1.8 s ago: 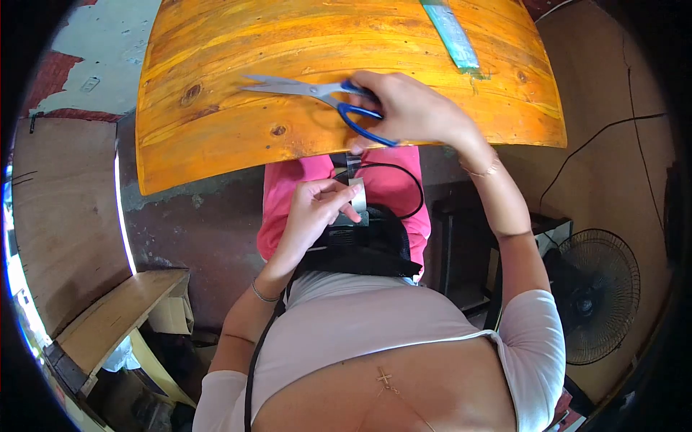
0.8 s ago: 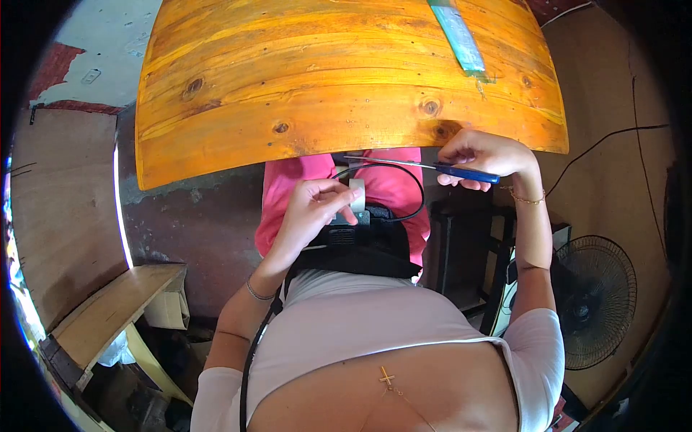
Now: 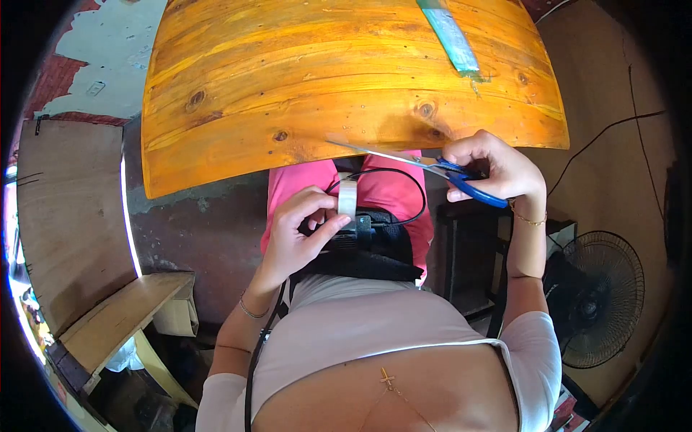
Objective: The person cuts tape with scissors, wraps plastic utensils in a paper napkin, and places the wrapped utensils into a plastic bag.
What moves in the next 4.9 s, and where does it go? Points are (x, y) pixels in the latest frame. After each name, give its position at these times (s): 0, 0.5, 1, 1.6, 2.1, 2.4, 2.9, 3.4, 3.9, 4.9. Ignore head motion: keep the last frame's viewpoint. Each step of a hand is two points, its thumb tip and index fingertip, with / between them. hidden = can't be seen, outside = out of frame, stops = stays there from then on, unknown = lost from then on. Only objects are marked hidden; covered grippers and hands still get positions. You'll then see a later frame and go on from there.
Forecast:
blue-handled scissors: (430, 165) (421, 175) (425, 173) (423, 172) (426, 197) (473, 160) (439, 123) (473, 145) (407, 106) (428, 96)
roll of clear tape: (347, 200) (287, 206) (313, 188) (326, 182) (329, 184) (332, 185) (373, 184) (412, 204) (427, 193) (429, 192)
left hand: (344, 220)/(337, 212) (272, 210)/(278, 206) (312, 187)/(300, 192) (326, 178)/(311, 181) (333, 180)/(326, 184) (320, 197)/(319, 191) (365, 203)/(364, 188) (411, 204)/(401, 202) (413, 201)/(417, 193) (414, 201)/(419, 194)
right hand: (447, 200)/(460, 185) (446, 192)/(454, 189) (442, 192)/(459, 189) (441, 188)/(458, 188) (441, 219)/(463, 200) (473, 201)/(485, 186) (400, 186)/(422, 162) (453, 187)/(463, 174) (430, 134)/(431, 120) (433, 138)/(445, 114)

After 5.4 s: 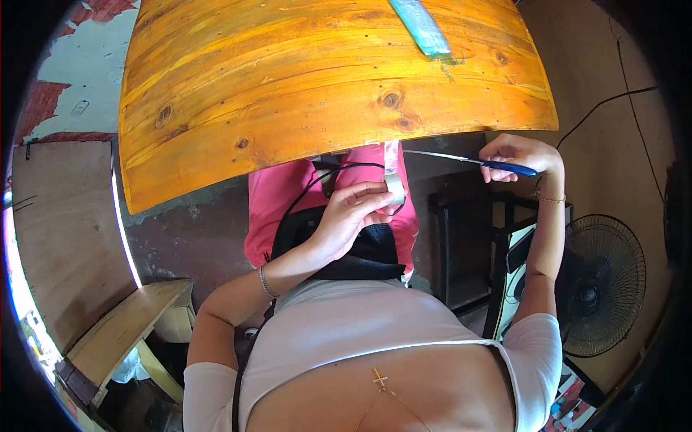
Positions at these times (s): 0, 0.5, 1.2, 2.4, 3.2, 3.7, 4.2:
blue-handled scissors: (478, 162) (462, 157) (527, 83) (521, 45) stops
roll of clear tape: (395, 190) (393, 190) (354, 84) (495, 50) (493, 62) stops
left hand: (384, 196)/(392, 189) (384, 197)/(392, 190) (348, 117)/(346, 97) (454, 113)/(492, 57) (271, 148)/(272, 109) (233, 143)/(236, 112) (258, 136)/(263, 107)
right hand: (487, 178)/(493, 181) (470, 170)/(475, 173) (525, 92)/(525, 100) (486, 55)/(508, 46) (519, 286)/(523, 304) (525, 278)/(536, 292) (524, 286)/(536, 290)

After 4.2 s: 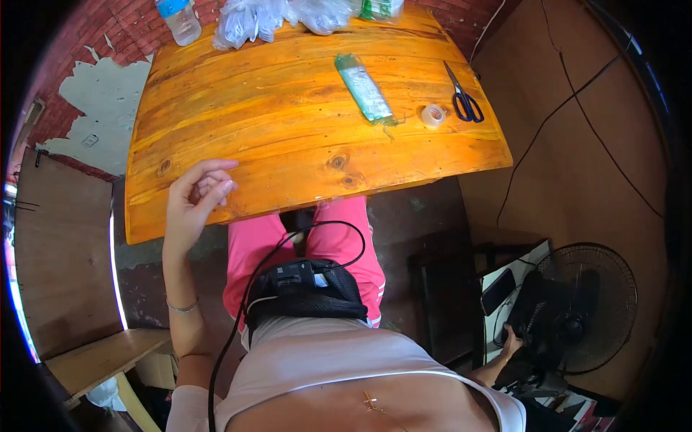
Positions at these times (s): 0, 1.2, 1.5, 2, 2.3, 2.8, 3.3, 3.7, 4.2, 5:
green plastic packet: (364, 90) (364, 90) (364, 90) (364, 90) (364, 90) (356, 80) (411, 56) (424, 66) stops
left hand: (227, 185)/(232, 166) (230, 186)/(236, 170) (228, 187)/(234, 171) (218, 186)/(222, 172) (173, 187)/(176, 174) (172, 193)/(174, 182) (170, 189)/(183, 161) (205, 168)/(214, 131) (218, 199)/(227, 171) (186, 180)/(194, 168)
right hand: (508, 326)/(523, 328) (509, 323)/(526, 325) (509, 322)/(526, 331) (507, 323)/(523, 338) (494, 294)/(504, 299) (360, 103)/(366, 82) (423, 64)/(420, 52) unknown

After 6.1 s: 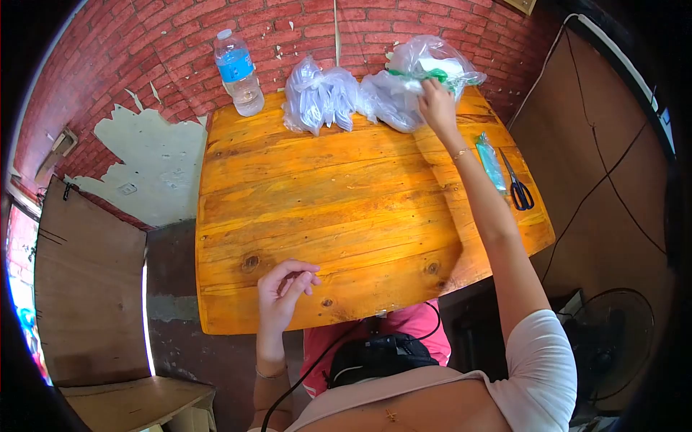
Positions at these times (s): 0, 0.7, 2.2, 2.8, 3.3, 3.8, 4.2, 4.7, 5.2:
clear bag of plastic spoons: (400, 97) (373, 211) (265, 153) (283, 156) stops
white plastic spoon: hidden hidden (359, 114) (289, 157) (211, 218) (221, 230) (232, 226) (313, 185) (389, 202)
white plastic fork: hidden hidden hidden hidden hidden hidden hidden (394, 137) (453, 203)
left hand: (308, 275)/(314, 270) (334, 204)/(343, 193) (252, 146)/(258, 141) (309, 181)/(312, 169) (238, 224)/(261, 239) (249, 233)/(268, 243) (255, 232)/(263, 221) (332, 215)/(336, 194) (395, 227)/(406, 210)
right hand: (419, 97)/(422, 89) (411, 165)/(396, 156) (405, 137)/(406, 135) (335, 190)/(331, 191) (344, 115)/(350, 109) (343, 113)/(349, 107) (338, 108)/(345, 105) (421, 162)/(426, 157) (463, 240)/(469, 242)

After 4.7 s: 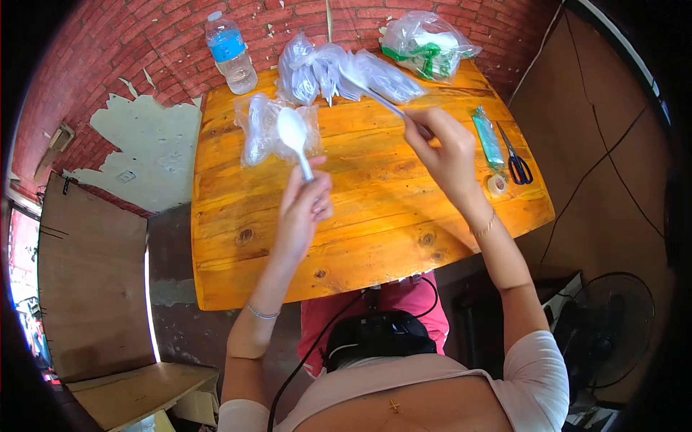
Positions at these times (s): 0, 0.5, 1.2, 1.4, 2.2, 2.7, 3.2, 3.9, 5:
white plastic spoon: (301, 152) (377, 167) (263, 176) (251, 188) (261, 195) (265, 195) (267, 194) stops
white plastic fork: (374, 96) (429, 158) (336, 84) stops
white paper napkin: hidden hidden hidden hidden hidden hidden (445, 14) (439, 33) (464, 20)
left hand: (320, 181)/(324, 161) (384, 192)/(396, 176) (272, 189)/(285, 186) (261, 197)/(274, 195) (270, 204)/(282, 201) (272, 204)/(285, 201) unknown
right hand: (409, 126)/(414, 120) (454, 206)/(461, 207) (341, 88)/(345, 84) (354, 75)/(356, 68) (433, 43)/(434, 40) (439, 32)/(441, 32) (461, 17)/(460, 17) (451, 32)/(455, 34) outside/(471, 3)

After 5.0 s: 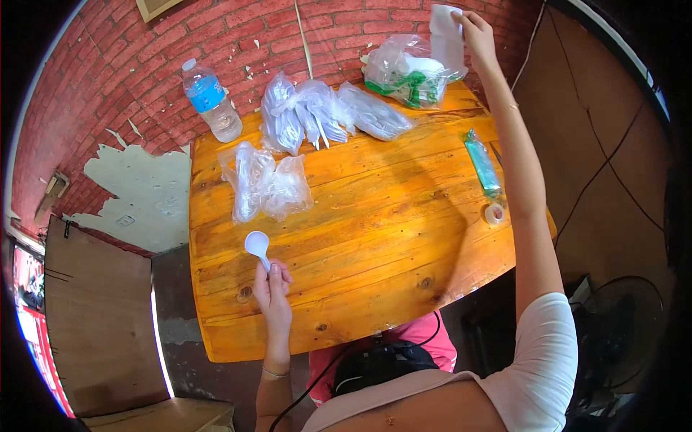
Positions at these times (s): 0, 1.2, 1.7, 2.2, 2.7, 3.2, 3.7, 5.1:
white plastic spoon: (264, 258) (331, 242) (316, 257) (247, 273) (302, 239) (445, 197) (499, 249) (393, 244)
white paper napkin: (447, 41) (409, 286) (386, 290) (327, 277) (357, 281) (375, 317) (345, 273) (369, 268)
white paper napkin: hidden (418, 276) (438, 206) (420, 36) (421, 74) hidden hidden hidden
left hand: (273, 266)/(283, 267) (392, 291)/(357, 262) (373, 304)/(339, 277) (321, 314)/(275, 294) (351, 295)/(319, 276) (357, 313)/(357, 267) (347, 281)/(344, 270) (354, 232)/(365, 229)
right hand: (456, 15)/(452, 21) (453, 249)/(447, 225) (475, 193)/(476, 184) (434, 43)/(437, 39) (364, 144)/(362, 142) (438, 199)/(404, 210) (500, 263)/(492, 250) (403, 253)/(395, 257)

